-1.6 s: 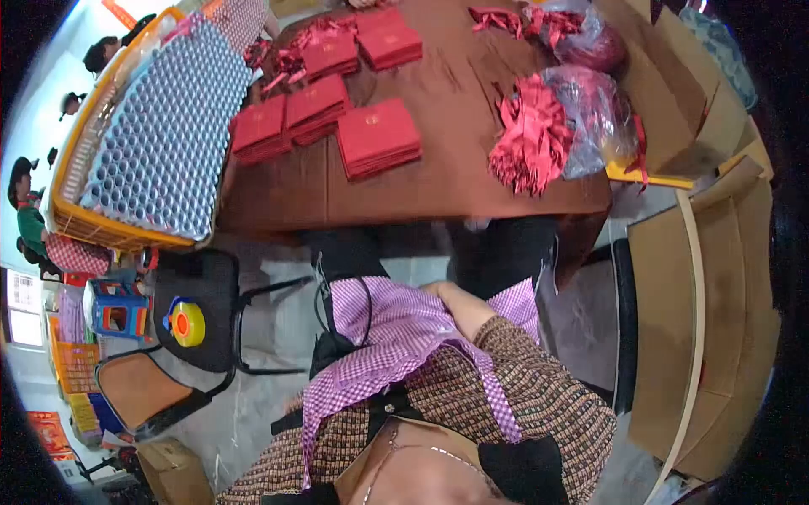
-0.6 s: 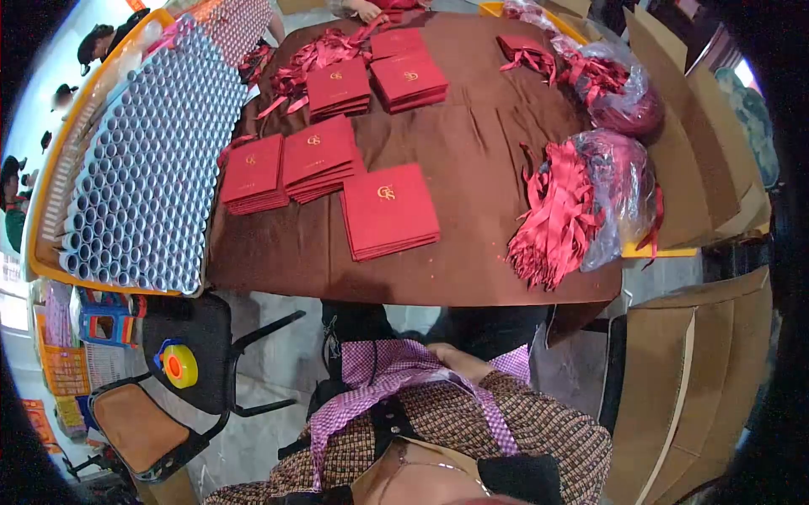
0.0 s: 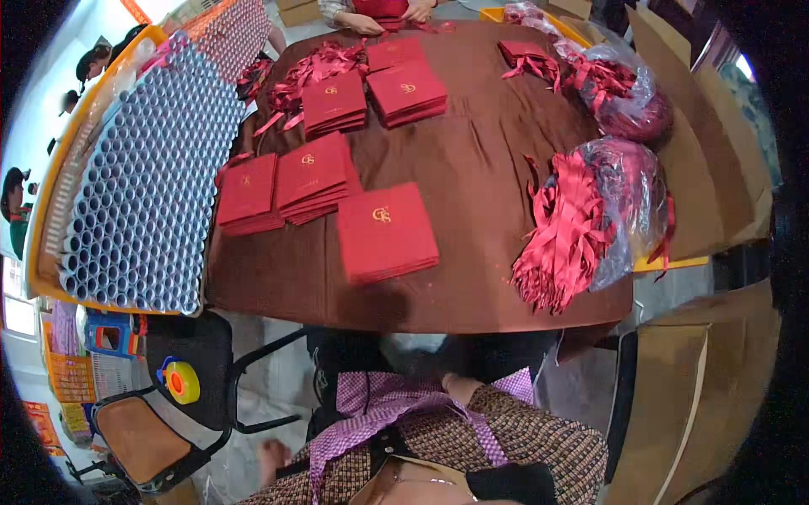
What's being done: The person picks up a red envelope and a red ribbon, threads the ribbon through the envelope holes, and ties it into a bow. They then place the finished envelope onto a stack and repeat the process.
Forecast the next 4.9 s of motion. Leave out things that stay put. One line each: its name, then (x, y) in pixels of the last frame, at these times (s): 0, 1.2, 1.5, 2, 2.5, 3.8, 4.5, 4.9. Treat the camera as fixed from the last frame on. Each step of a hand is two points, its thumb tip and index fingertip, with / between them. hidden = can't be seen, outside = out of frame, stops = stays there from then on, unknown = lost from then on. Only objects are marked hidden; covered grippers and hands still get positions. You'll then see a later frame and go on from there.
red paper gift bag with gold logo: (386, 229) (386, 229) (386, 229) (386, 229) (386, 229) (393, 229) (462, 299) (470, 310)
red satin ribbon: hidden hidden hidden hidden hidden (498, 283) (499, 302) (488, 301)
left hand: (270, 423)/(273, 426) (401, 358)/(401, 344) (410, 367)/(405, 362) (403, 379)/(408, 367) (367, 267)/(364, 259) (383, 207)/(373, 178) (448, 277)/(455, 257) (457, 300)/(466, 271)
right hand: (448, 391)/(446, 385) (446, 337)/(434, 328) (478, 373)/(480, 370) (554, 314)/(559, 303) (526, 261)/(522, 254) (438, 289)/(435, 286) (503, 306)/(504, 298) (498, 305)/(504, 302)

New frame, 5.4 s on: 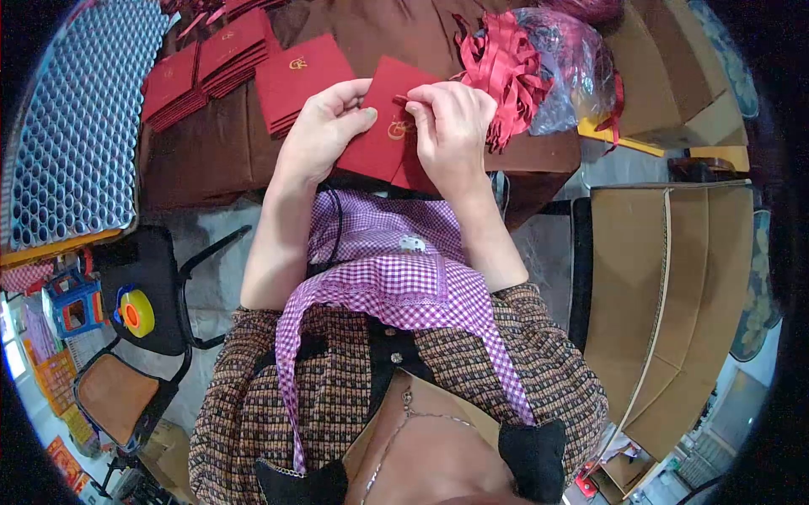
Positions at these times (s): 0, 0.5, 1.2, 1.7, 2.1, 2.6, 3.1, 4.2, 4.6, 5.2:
red paper gift bag with gold logo: (391, 129) (391, 137) (393, 147) (400, 155) (404, 159) (408, 158) (400, 163) (395, 169) (398, 171) (408, 164)
red satin ribbon: (402, 101) (397, 98) (403, 108) (407, 115) (449, 98) (435, 108) (470, 155) (459, 151) (459, 152) (428, 147)
left hand: (375, 111)/(385, 85) (379, 117)/(388, 86) (382, 122)/(383, 95) (389, 129)/(400, 102) (390, 130)/(395, 112) (388, 133)/(391, 117) (388, 132)/(390, 115) (391, 133)/(392, 116) (389, 134)/(390, 116) (382, 126)/(395, 121)
right hand: (413, 106)/(417, 96) (403, 102)/(412, 97) (403, 109)/(410, 108) (414, 115)/(424, 118) (420, 118)/(424, 120) (441, 104)/(443, 102) (408, 116)/(413, 115) (396, 123)/(403, 124) (392, 123)/(400, 124) (406, 113)/(393, 98)

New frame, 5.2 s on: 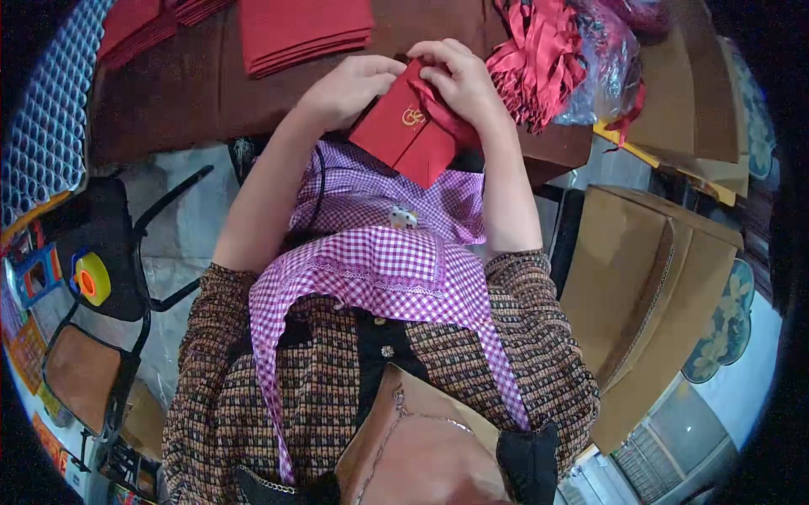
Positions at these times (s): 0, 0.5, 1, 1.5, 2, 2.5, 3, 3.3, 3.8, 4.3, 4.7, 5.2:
red paper gift bag with gold logo: (412, 126) (414, 124) (428, 123) (409, 118) (418, 122) (425, 109) (418, 102) (410, 100) (408, 102) (413, 96) stops
red satin ribbon: (445, 116) (448, 117) (461, 107) (433, 95) (438, 99) (447, 86) (458, 75) (421, 65) (413, 62) (413, 63) (413, 64) (402, 66)
left hand: (396, 81)/(411, 77) (400, 80)/(402, 74) (371, 57)/(372, 53) (320, 63)/(323, 59) (386, 103)/(377, 79) (389, 94)/(372, 83) (380, 73)/(368, 69) (372, 72)/(374, 63) (367, 101)/(378, 71) (364, 99)/(371, 76) (367, 100)/(374, 77) (364, 93)/(372, 78)
right hand: (426, 70)/(415, 50) (420, 68)/(416, 57) (457, 73)/(457, 66) (435, 57)/(428, 43) (483, 97)/(491, 89) (505, 102)/(509, 101) (546, 85)/(545, 81) (400, 103)/(402, 91) (395, 95)/(397, 88) (385, 100)/(394, 96) (381, 100)/(392, 98) (383, 103)/(385, 99)

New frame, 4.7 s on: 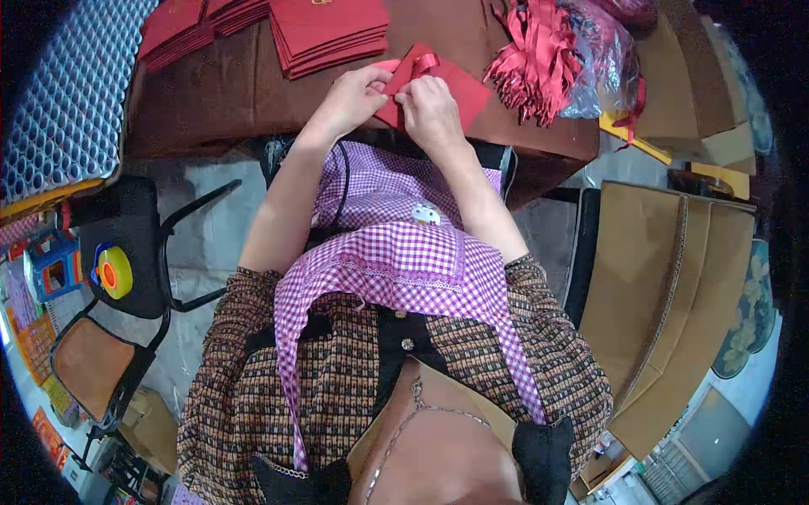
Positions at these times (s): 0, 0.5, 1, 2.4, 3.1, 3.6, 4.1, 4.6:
red paper gift bag with gold logo: (425, 95) (429, 92) (434, 93) (421, 111) (431, 129) (433, 131) (440, 135) (430, 111)
red satin ribbon: (425, 64) (415, 65) (418, 67) (387, 71) (420, 112) (422, 119) (401, 92) (436, 81)
left hand: (387, 98)/(392, 78) (384, 92)/(390, 80) (390, 96)/(392, 82) (381, 103)/(386, 85) (394, 112)/(401, 105) (405, 111)/(404, 108) (337, 55)/(350, 60) (402, 103)/(413, 102)
right hand: (399, 97)/(409, 95) (401, 99)/(403, 95) (401, 101)/(409, 97) (408, 82)/(405, 60) (423, 97)/(418, 90) (428, 103)/(424, 96) (453, 113)/(444, 105) (492, 54)/(491, 48)

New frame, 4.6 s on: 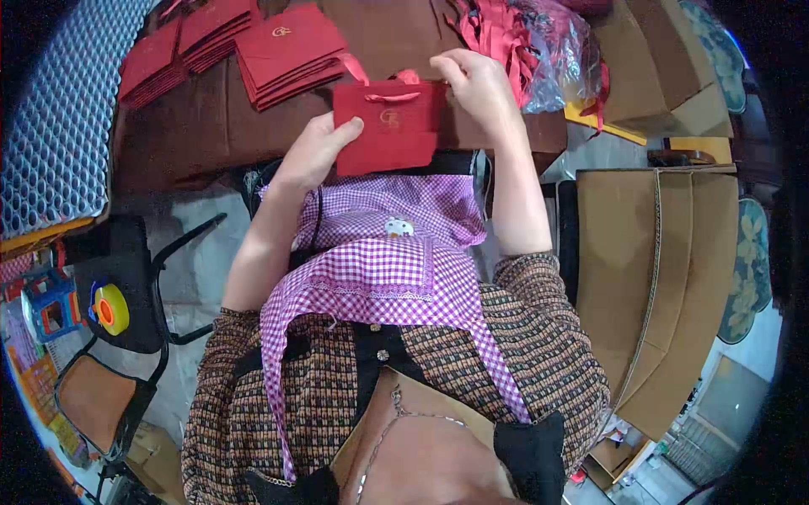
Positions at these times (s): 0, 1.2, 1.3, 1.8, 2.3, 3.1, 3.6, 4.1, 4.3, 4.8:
red paper gift bag with gold logo: (388, 126) (372, 120) (369, 120) (370, 122) (370, 126) stops
red satin ribbon: (391, 96) (314, 80) (307, 84) (314, 84) (324, 83) (323, 84) (321, 84) (317, 90) (316, 91) (329, 85)
red satin ribbon: hidden hidden hidden (466, 56) (443, 49) (431, 67) (429, 68) (424, 73) (422, 75) (434, 66)
left hand: (360, 122)/(372, 120) (323, 107)/(314, 101) (321, 107)/(313, 104) (334, 104)/(332, 97) (341, 107)/(340, 97) (345, 107)/(342, 95) (346, 107)/(344, 99) (342, 106)/(342, 105) (342, 107)/(340, 105) (341, 104)/(340, 94)
right hand: (439, 62)/(440, 57) (400, 144)/(393, 125) (396, 142)/(391, 131) (452, 86)/(445, 77) (400, 69)/(395, 60) (365, 91)/(364, 87) (358, 91)/(363, 87) (355, 94)/(362, 96) (349, 99)/(358, 100) (377, 75)/(360, 65)

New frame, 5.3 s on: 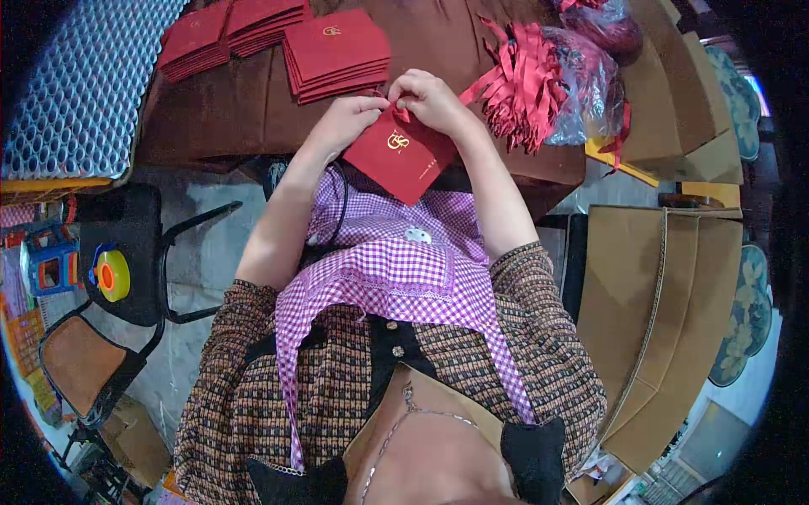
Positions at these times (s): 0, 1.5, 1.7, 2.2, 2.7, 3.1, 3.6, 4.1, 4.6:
red paper gift bag with gold logo: (402, 150) (415, 146) (415, 147) (414, 142) (405, 140) (418, 135) (422, 132) stops
red satin ribbon: (471, 93) (448, 103) (444, 103) (444, 89) (409, 103) (422, 100) (424, 100) (424, 101) (419, 107)
left hand: (380, 111)/(391, 103) (381, 127)/(367, 119) (380, 126)/(366, 118) (377, 120)/(370, 115) (367, 131)/(377, 116) (377, 128)/(384, 113) stops
right hand: (401, 101)/(396, 95) (477, 70)/(487, 73) (465, 84)/(488, 89) (496, 54)/(489, 48) (409, 122)/(408, 113) (401, 127)/(404, 121) (400, 128)/(409, 126) (396, 129)/(405, 129) (394, 131)/(401, 132)

